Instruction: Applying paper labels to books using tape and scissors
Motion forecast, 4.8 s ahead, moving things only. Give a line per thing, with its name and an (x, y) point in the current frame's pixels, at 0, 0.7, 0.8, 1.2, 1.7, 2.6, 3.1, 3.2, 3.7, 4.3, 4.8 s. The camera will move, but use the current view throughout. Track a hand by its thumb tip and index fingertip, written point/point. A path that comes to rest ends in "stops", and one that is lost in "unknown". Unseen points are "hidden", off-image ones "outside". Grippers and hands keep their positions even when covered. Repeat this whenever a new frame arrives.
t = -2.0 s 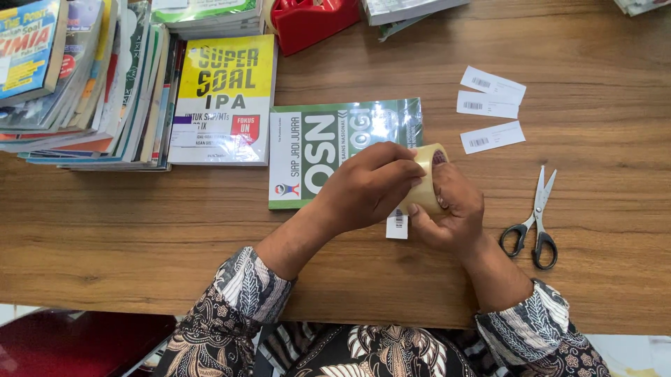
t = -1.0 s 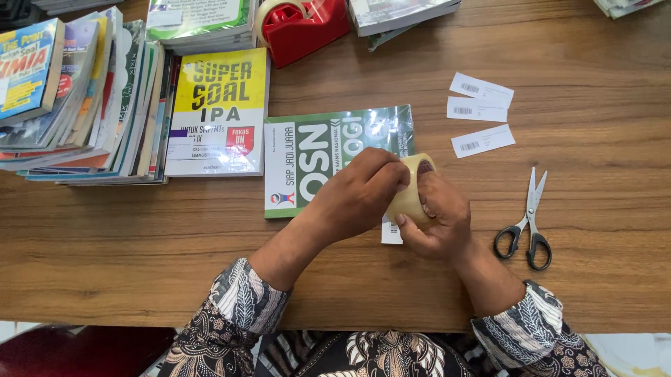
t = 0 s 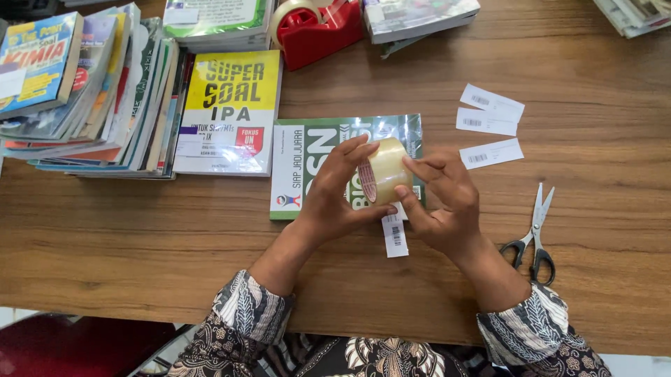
clear packing tape roll: (385, 171) (390, 180) (389, 183) (390, 185) (382, 183) (403, 186) (414, 172) (410, 167) (405, 174) (407, 183) (394, 172)
left hand: (398, 211)/(380, 143) (403, 215)/(386, 143) (404, 216)/(386, 143) (405, 220)/(386, 145) (402, 214)/(383, 145) (396, 186)/(402, 181) (395, 149)/(393, 146) (393, 146)/(389, 147) (390, 139)/(389, 147) (391, 136)/(391, 142) (392, 152)/(386, 149)
right hand: (397, 185)/(404, 158) (414, 174)/(413, 174) (415, 175)/(414, 177) (415, 182)/(419, 178) (409, 177)/(408, 176) (411, 179)/(410, 178) (403, 192)/(423, 169) (407, 192)/(413, 186) (413, 188)/(410, 191) (410, 186)/(413, 195) (418, 195)/(430, 175)

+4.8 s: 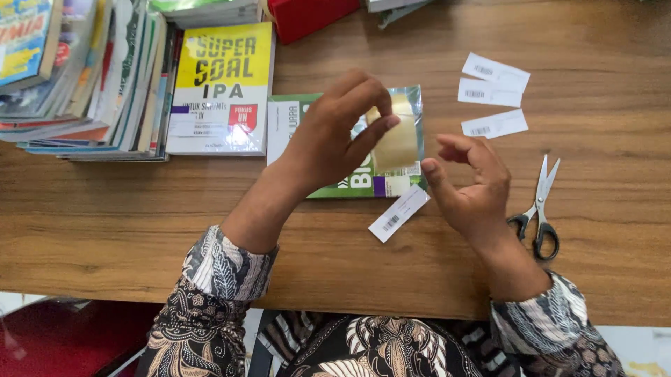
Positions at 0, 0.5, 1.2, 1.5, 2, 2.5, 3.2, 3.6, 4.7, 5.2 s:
clear packing tape roll: (393, 139) (366, 149) (364, 141) (364, 139) (363, 138) (362, 137) (362, 139) (362, 137) (388, 190) (411, 255)
white barcode label: (399, 214) (407, 211) (398, 191) (397, 191) (398, 191) (398, 191) (399, 193) (398, 193) hidden (402, 185)
left hand: (392, 118)/(385, 114) (370, 117)/(360, 115) (365, 115)/(355, 112) (364, 114)/(354, 111) (363, 114)/(352, 112) (363, 115)/(355, 110) (363, 116)/(355, 110) (366, 114)/(356, 111) (387, 151)/(377, 152) (408, 199)/(398, 202)
right hand: (419, 165)/(433, 144) (413, 195)/(406, 182) (402, 191)/(398, 175) (396, 197)/(398, 174) (396, 198)/(399, 173) (396, 198)/(400, 172) (397, 197)/(398, 173) (396, 197)/(391, 165) (395, 253)/(402, 203) (393, 300)/(397, 288)

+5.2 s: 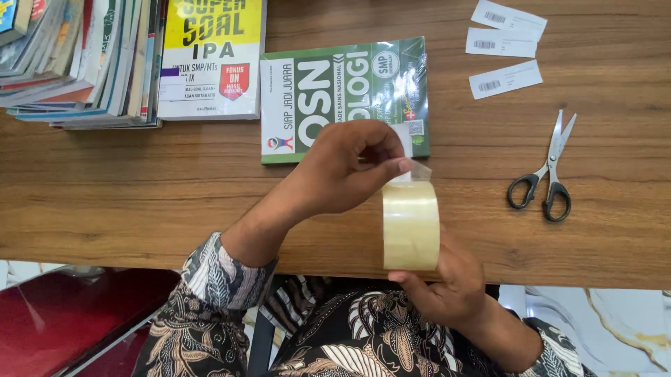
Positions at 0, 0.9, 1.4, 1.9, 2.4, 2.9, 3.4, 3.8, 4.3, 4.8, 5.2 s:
clear packing tape roll: (410, 225) (417, 230) (410, 199) (412, 208) stops
left hand: (406, 165)/(395, 169) (412, 99)/(399, 106) (410, 79)/(398, 85) (405, 101)/(396, 106) (404, 107)/(393, 112) (404, 107)/(393, 113) (402, 110)/(391, 115) (403, 110)/(389, 118) (402, 111)/(387, 118) (403, 113)/(381, 119) (383, 103)/(376, 94)
right hand: (392, 272)/(396, 260) (408, 275)/(410, 262) (408, 233)/(406, 221) (412, 239)/(413, 230) (419, 238)/(422, 231) (424, 232)/(426, 230) (424, 233)/(425, 230) (421, 231)/(424, 229) (422, 231)/(425, 229) (421, 232)/(425, 230) (418, 236)/(423, 230)

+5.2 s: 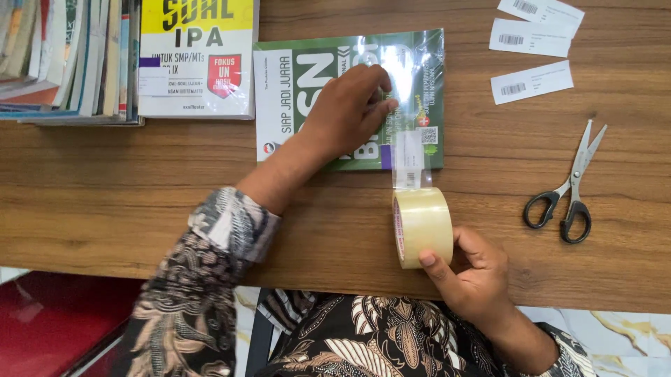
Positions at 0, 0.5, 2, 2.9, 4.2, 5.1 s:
clear packing tape roll: (423, 227) (422, 227) (413, 223) (436, 212) (433, 180) (439, 215)
green OSN Biologi book: (349, 103) (349, 103) (356, 93) (356, 111) (365, 212) (361, 212)
white barcode label: (409, 161) (409, 161) (410, 166) (432, 146) (424, 134) (416, 155)
left hand: (390, 108)/(384, 97) (376, 220)/(428, 133) (393, 163)/(420, 136) (398, 142)/(426, 112) (401, 152)/(412, 138) (387, 159)/(414, 129)
right hand: (424, 257)/(429, 249) (409, 272)/(414, 254) (407, 271)/(418, 244) (429, 261)/(436, 249) (430, 229)/(441, 205) (438, 258)/(447, 241)

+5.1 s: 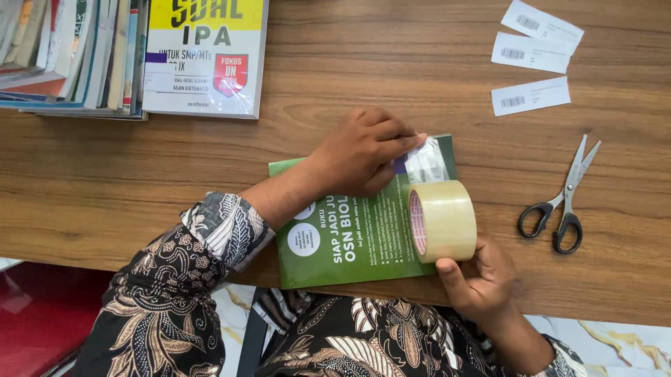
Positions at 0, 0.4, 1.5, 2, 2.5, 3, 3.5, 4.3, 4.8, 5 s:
clear packing tape roll: (442, 221) (438, 223) (432, 195) (430, 162) (427, 161) (429, 118) (366, 76) (323, 92) stops
green OSN Biologi book: (367, 215) (367, 215) (360, 198) (358, 172) (355, 169) (362, 166) (378, 154) (398, 101) stops
white barcode label: (424, 160) (424, 160) (424, 140) hidden hidden hidden (324, 103) (332, 148) (334, 155) (328, 155)
white barcode label: (530, 95) (530, 95) (530, 95) (530, 95) (530, 95) (530, 95) (530, 95) (508, 67) stops
white barcode label: (530, 53) (530, 53) (530, 53) (530, 53) (530, 53) (530, 53) (530, 53) (519, 45) stops
left hand: (393, 165)/(421, 136) (388, 179)/(418, 138) (387, 204)/(426, 153) (386, 186)/(421, 126) (387, 200)/(419, 128) (401, 176)/(399, 92) (346, 176)/(319, 99) (356, 215)/(343, 156) (336, 175)/(329, 139) (339, 168)/(326, 137)
right hand: (441, 264)/(450, 247) (433, 264)/(435, 248) (422, 244)/(425, 222) (420, 205)/(426, 191) (420, 204)/(428, 192) (422, 186)/(477, 121) (380, 184)/(402, 139) (362, 154)/(381, 65) (348, 140)/(367, 81) (355, 129)/(366, 77)

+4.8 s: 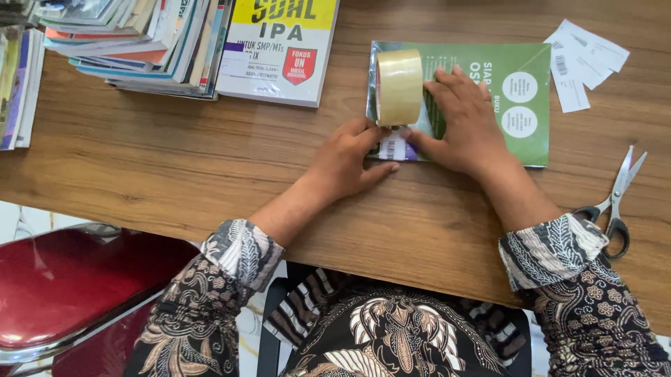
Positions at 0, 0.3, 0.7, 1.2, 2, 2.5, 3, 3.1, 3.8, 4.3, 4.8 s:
clear packing tape roll: (399, 87) (399, 87) (399, 87) (399, 87) (399, 87) (385, 85) (394, 83) (394, 82) (395, 81) (394, 70) (419, 62)
black-handled scissors: (614, 199) (614, 199) (614, 199) (639, 184) (488, 162) (458, 144) (432, 136) (431, 135) (431, 137) (450, 135) (492, 78)
left hand: (393, 165)/(391, 130) (397, 158)/(388, 128) (458, 202)/(460, 176) (598, 220)/(626, 192) (374, 127)/(352, 25) (384, 120)/(373, 48) (392, 107)/(382, 44) (394, 105)/(383, 44) (393, 100)/(380, 43) (395, 79)/(379, 46) (422, 98)/(421, 5)
right hand: (405, 135)/(430, 83) (415, 125)/(433, 77) (530, 183)/(545, 171) (610, 230)/(654, 204) (516, 192)/(502, 160) (484, 177)/(480, 140) (468, 156)/(447, 128) (466, 155)/(445, 129) (458, 157)/(443, 138) (459, 175)/(473, 111) (494, 111)/(526, 78)

